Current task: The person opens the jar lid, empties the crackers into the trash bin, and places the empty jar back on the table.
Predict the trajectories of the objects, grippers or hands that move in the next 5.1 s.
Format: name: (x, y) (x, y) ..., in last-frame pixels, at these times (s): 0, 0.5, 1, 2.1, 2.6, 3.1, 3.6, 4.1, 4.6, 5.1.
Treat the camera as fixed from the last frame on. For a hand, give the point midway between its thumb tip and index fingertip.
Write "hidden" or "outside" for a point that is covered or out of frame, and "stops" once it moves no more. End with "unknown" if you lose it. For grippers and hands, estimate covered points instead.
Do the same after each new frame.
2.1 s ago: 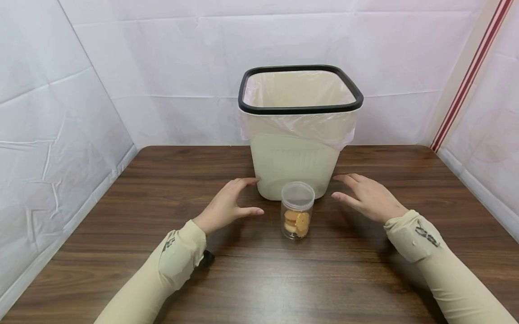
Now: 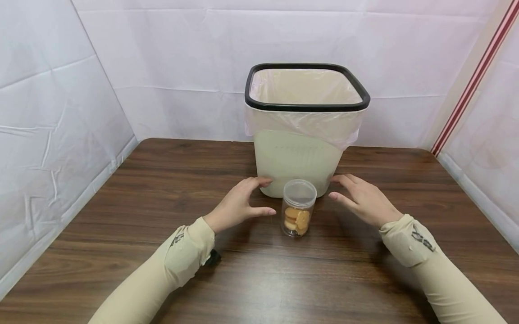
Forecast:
clear round jar lid: (300, 191) (300, 191) (300, 191) (299, 191) (300, 191) (301, 191) (301, 191) (303, 191) (307, 194) (312, 198)
left hand: (268, 195) (271, 196) (278, 199) (287, 203) (289, 203) (289, 204) (289, 203) (291, 202) (292, 204) (295, 206)
right hand: (322, 185) (321, 185) (320, 185) (317, 187) (315, 188) (314, 189) (313, 189) (312, 189) (310, 192) (308, 193)

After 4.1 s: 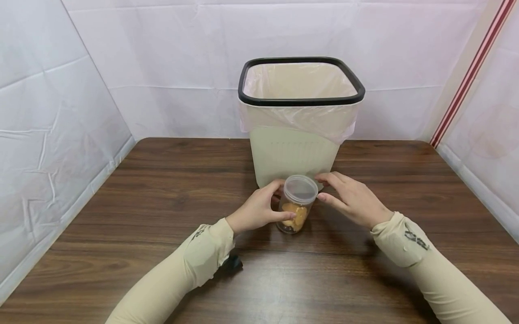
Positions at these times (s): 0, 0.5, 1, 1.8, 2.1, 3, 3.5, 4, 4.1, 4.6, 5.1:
clear round jar lid: (301, 187) (305, 190) (309, 194) (313, 197) stops
right hand: (309, 185) (307, 187) (305, 189) (302, 193) stops

